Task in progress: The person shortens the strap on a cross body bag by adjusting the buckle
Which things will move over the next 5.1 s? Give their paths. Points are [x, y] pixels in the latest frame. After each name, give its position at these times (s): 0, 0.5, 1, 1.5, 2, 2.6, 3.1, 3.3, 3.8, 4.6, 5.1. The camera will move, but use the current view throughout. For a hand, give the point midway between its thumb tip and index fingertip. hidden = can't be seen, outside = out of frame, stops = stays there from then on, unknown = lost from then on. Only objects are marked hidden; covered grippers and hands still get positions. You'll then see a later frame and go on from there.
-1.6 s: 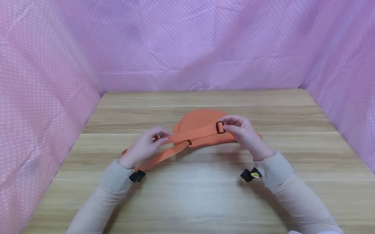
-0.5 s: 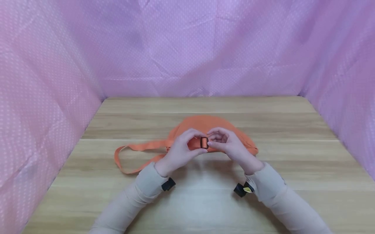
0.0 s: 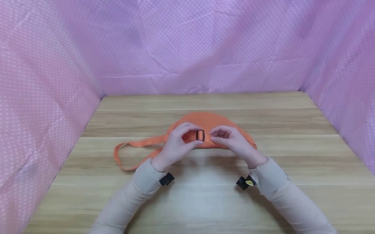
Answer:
left hand: [202, 137] [201, 138] [204, 141] [202, 142] [201, 141] [203, 145] [202, 147] [203, 146] [206, 145] [203, 141] [204, 140]

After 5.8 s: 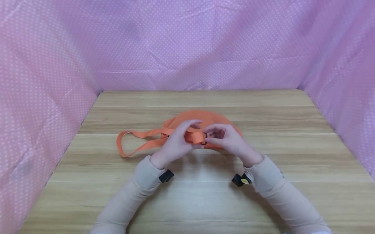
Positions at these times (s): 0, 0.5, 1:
left hand: [202, 136] [191, 133] [188, 139]

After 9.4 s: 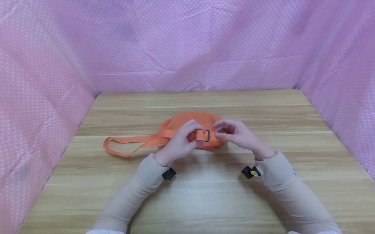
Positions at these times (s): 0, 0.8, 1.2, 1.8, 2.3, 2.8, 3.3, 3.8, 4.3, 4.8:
orange crossbody bag: [195, 122] [193, 121] [194, 121] [194, 122] [194, 122] [193, 122] [193, 122] [193, 129] [196, 129] [200, 131]
left hand: [205, 139] [204, 135] [205, 136] [205, 137] [206, 140] [208, 141] [203, 134] [190, 131] [180, 136] [172, 139]
right hand: [213, 132] [207, 129] [207, 129] [207, 129] [207, 132] [208, 133] [205, 133] [210, 132] [218, 132] [229, 134]

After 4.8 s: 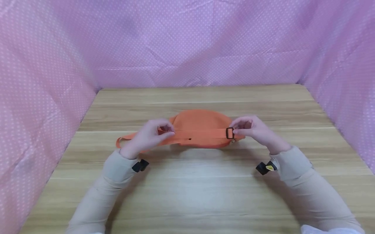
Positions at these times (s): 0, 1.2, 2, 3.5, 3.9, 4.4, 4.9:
orange crossbody bag: [201, 128] [202, 119] [203, 117] [202, 118] [202, 116] stops
left hand: [173, 136] [184, 128] [178, 129] [176, 147] [169, 148] [175, 150] [170, 154]
right hand: [231, 131] [234, 122] [239, 129] [242, 135] [258, 132] [243, 145] [250, 146]

